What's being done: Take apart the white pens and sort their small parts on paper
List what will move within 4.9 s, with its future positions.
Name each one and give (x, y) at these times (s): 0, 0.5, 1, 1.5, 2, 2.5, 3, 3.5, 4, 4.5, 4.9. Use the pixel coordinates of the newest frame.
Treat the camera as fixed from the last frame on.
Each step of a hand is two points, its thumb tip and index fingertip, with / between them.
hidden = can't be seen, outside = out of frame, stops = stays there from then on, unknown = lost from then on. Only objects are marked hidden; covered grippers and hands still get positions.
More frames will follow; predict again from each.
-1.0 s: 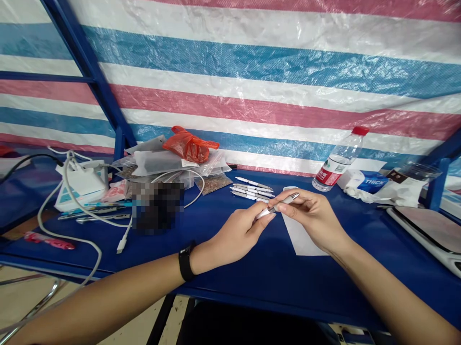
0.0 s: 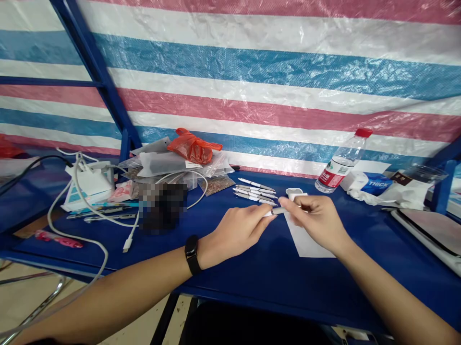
white click pen: (277, 211) (277, 210) (272, 215) (268, 206) (247, 206) (247, 200) hidden hidden hidden hidden hidden
bunch of white pens: (255, 192) (255, 192) (255, 192) (255, 192) (255, 192) (243, 186) (247, 188) (254, 178) (255, 181) (254, 190) (242, 193)
left hand: (271, 216)/(266, 222) (270, 217)/(264, 224) (265, 219)/(262, 226) (270, 210)/(260, 229) (243, 198)/(249, 202) (243, 196)/(254, 202) (240, 190)/(240, 192) (249, 177)/(242, 188) (256, 177)/(246, 191) (258, 181)/(253, 190) (255, 196)/(249, 196)
right hand: (278, 198)/(290, 221) (282, 192)/(288, 221) (266, 203)/(282, 217) (273, 197)/(276, 207) (252, 204)/(249, 182) (247, 203)/(250, 196) (233, 190)/(235, 194) (248, 176)/(239, 186) (254, 171)/(246, 194) (248, 182)/(252, 200) (233, 185)/(238, 196)

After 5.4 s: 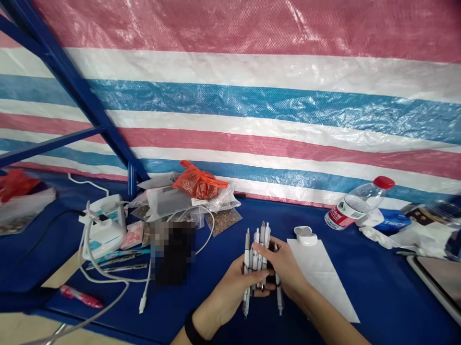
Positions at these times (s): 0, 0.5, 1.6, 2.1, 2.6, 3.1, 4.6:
bunch of white pens: (260, 263) (262, 267) (244, 280) (250, 286) (249, 280) (249, 268) (271, 269)
left hand: (273, 270)/(267, 259) (274, 273)/(269, 276) (255, 271)/(253, 273) (246, 268)/(253, 278) (257, 279)/(258, 276) (261, 264)/(262, 267) (281, 291)/(274, 262)
right hand: (249, 242)/(253, 247) (257, 231)/(257, 237) (273, 225)/(275, 227) (250, 312)/(234, 310) (251, 306)/(234, 310) (268, 236)/(263, 233) (250, 295)/(249, 274)

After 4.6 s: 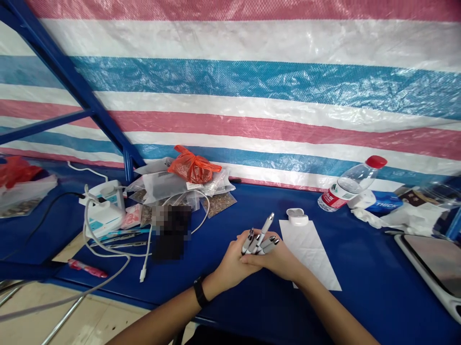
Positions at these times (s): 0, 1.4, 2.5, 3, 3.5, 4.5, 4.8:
bunch of white pens: (259, 242) (262, 246) (259, 242) (259, 240) (264, 241) (271, 253) (270, 252)
left hand: (268, 263)/(264, 238) (268, 255)/(268, 228) (274, 254)/(271, 245) (267, 258)/(261, 255) (274, 256)/(272, 249) (277, 264)/(276, 256) (276, 261)/(273, 254)
right hand: (238, 265)/(239, 248) (248, 249)/(249, 239) (249, 243)/(247, 231) (250, 251)/(250, 236) (250, 253)/(251, 233) (255, 254)/(252, 244) (255, 254)/(252, 239)

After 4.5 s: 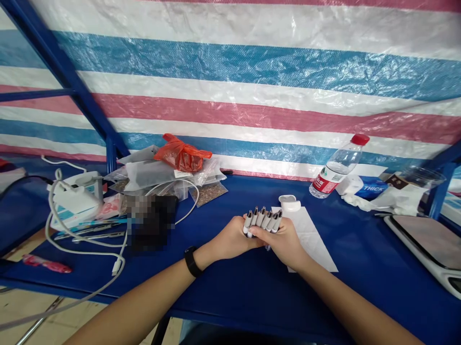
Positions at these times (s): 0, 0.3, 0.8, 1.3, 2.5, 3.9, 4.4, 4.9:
bunch of white pens: (262, 222) (262, 222) (262, 216) (236, 209) (235, 213) (233, 209) stops
left hand: (270, 243)/(269, 237) (269, 240)/(266, 236) (271, 241)/(264, 237) (217, 210)/(222, 209) (227, 226)/(233, 226) (280, 223)/(276, 235) (281, 226)/(278, 237) (276, 219)/(270, 230)
right hand: (246, 230)/(243, 223) (246, 228)/(243, 216) (250, 214)/(245, 211) (282, 192)/(281, 193) (285, 194)/(282, 197) unknown

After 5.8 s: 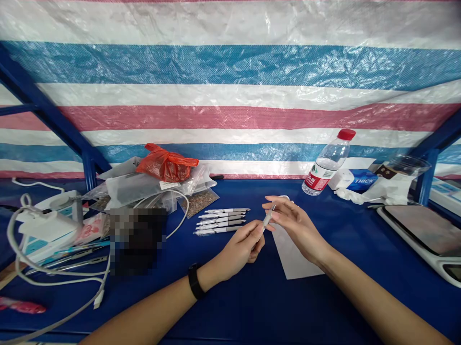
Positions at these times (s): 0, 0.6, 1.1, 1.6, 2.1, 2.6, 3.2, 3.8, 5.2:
white click pen (barrel): (262, 228) (260, 232) (260, 232) (262, 234) (251, 225) (254, 230) (239, 248) (250, 237) (257, 253)
grey pen grip section: hidden (278, 211) (296, 202) (305, 204) (291, 217) (276, 219) (272, 234) hidden hidden
black ink refill: hidden (268, 224) (270, 220) (282, 218) (276, 212) (267, 216) (242, 252) stops
left hand: (268, 224)/(267, 236) (268, 227)/(267, 237) (269, 226)/(269, 237) (269, 228)/(271, 240) (256, 219)/(259, 228) (266, 229)/(264, 239) (249, 222)/(245, 229) (261, 216)/(244, 221) (262, 239)/(262, 246)
right hand: (268, 212)/(264, 201) (276, 210)/(276, 201) (294, 196)/(296, 195) (294, 197)/(305, 198) (284, 222)/(289, 220) (274, 207)/(282, 211) (261, 228)/(267, 229) (253, 243)/(255, 237) (264, 223)/(278, 249)

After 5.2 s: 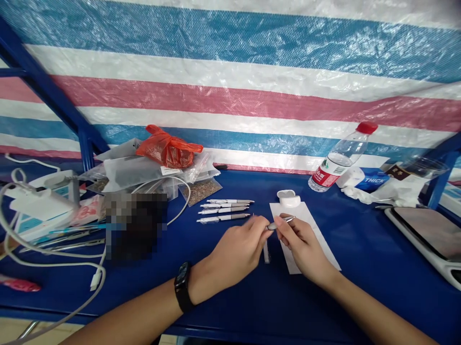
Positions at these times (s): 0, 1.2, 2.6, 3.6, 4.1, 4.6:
white click pen (barrel): (269, 227) (264, 226) (262, 229) (248, 211) (249, 210) (253, 221)
grey pen grip section: (284, 221) (280, 220) (311, 199) (302, 213) (305, 210) (273, 241)
left hand: (270, 232)/(268, 240) (268, 227)/(264, 234) (267, 224)/(265, 239) (249, 210)/(249, 219) (250, 211)/(250, 220) (258, 221)/(257, 229)
right hand: (274, 216)/(285, 244) (278, 218)/(274, 207) (310, 199)/(318, 185) (290, 210)/(292, 213) (296, 206)/(296, 204) (271, 219)/(271, 219)

